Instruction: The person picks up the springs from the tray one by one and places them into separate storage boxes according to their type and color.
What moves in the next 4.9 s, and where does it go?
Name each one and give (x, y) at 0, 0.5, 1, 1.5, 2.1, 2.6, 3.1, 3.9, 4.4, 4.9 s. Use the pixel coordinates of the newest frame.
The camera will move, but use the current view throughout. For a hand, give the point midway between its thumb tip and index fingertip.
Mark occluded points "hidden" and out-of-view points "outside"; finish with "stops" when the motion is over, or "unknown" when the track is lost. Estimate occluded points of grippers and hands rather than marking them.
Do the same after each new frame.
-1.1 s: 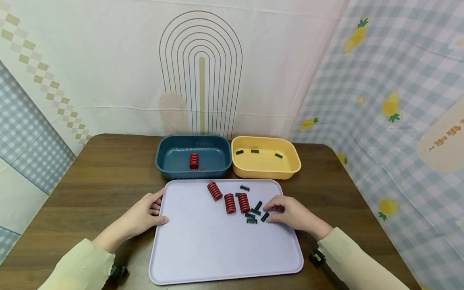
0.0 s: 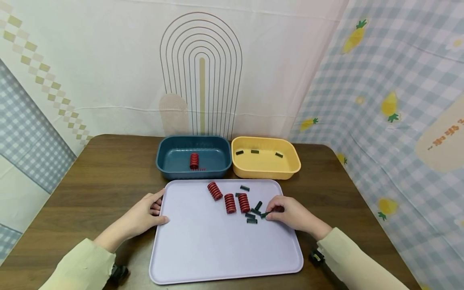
small dark green spring: (265, 215) (268, 202) (273, 178) (277, 166) (273, 161) (270, 160) (260, 167) stops
right hand: (268, 215) (272, 203) (278, 181) (280, 168) (276, 163) (273, 162) (275, 160) (260, 176) (250, 192) (246, 200)

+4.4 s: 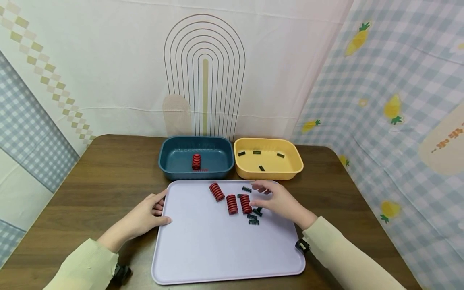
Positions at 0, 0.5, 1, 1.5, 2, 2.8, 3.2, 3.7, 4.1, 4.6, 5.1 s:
large red spring: (246, 204) (246, 204) (246, 204) (246, 203) (246, 190) (230, 163) (226, 161) (224, 161) (224, 161) (204, 160) (204, 160)
right hand: (252, 193) (248, 201) (246, 203) (246, 203) (247, 190) (230, 163) (226, 159) (224, 160) (224, 160) (225, 160) (233, 171)

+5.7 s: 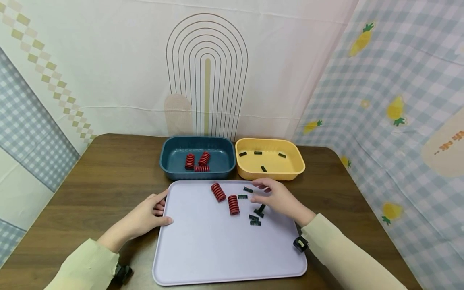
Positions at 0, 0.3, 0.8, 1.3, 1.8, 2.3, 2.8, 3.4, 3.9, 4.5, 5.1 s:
small dark green spring: (262, 208) (262, 208) (262, 208) (262, 208) (263, 210) (265, 193) (274, 170) (275, 165) (260, 158) stops
right hand: (252, 190) (258, 196) (260, 202) (262, 208) (264, 211) (266, 196) (273, 173) (275, 166) (277, 162) (271, 180) (264, 208)

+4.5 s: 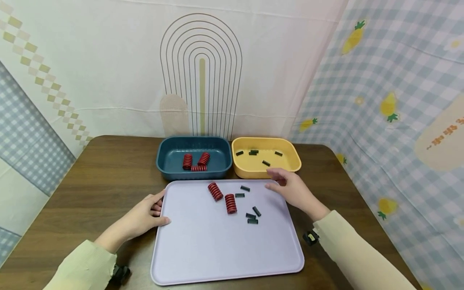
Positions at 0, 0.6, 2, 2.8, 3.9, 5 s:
small dark green spring: (257, 211) (257, 211) (255, 211) (255, 211) (267, 180) (274, 163)
right hand: (267, 178) (261, 206) (256, 211) (255, 211) (268, 180) (277, 162)

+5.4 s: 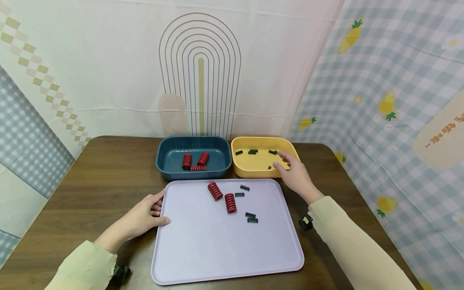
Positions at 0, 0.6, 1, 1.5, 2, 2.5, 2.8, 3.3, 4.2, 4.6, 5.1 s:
small dark green spring: (250, 215) (250, 215) (250, 215) (250, 215) (250, 215) (249, 214) (252, 212) (251, 210) (272, 163) stops
right hand: (277, 158) (275, 163) (267, 174) (255, 198) (251, 208) (252, 210) (253, 211) (255, 211) (271, 166) (274, 160) (273, 162)

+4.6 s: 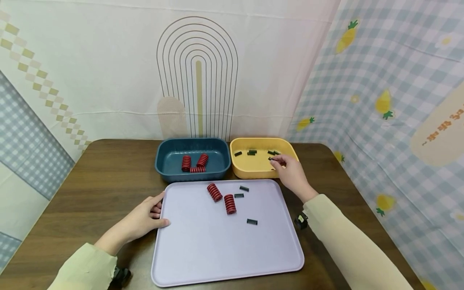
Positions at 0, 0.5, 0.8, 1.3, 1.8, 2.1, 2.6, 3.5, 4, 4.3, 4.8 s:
small dark green spring: (272, 160) (272, 161) (271, 161) (254, 158) stops
large red spring: (230, 204) (230, 204) (230, 204) (230, 204) (230, 204) (230, 204) (230, 204) (230, 203) (230, 204) (233, 194) (230, 175)
right hand: (272, 161) (272, 162) (271, 163) (273, 160) (269, 160) (262, 163) (243, 180) (231, 202) (231, 204) (232, 194) (230, 176)

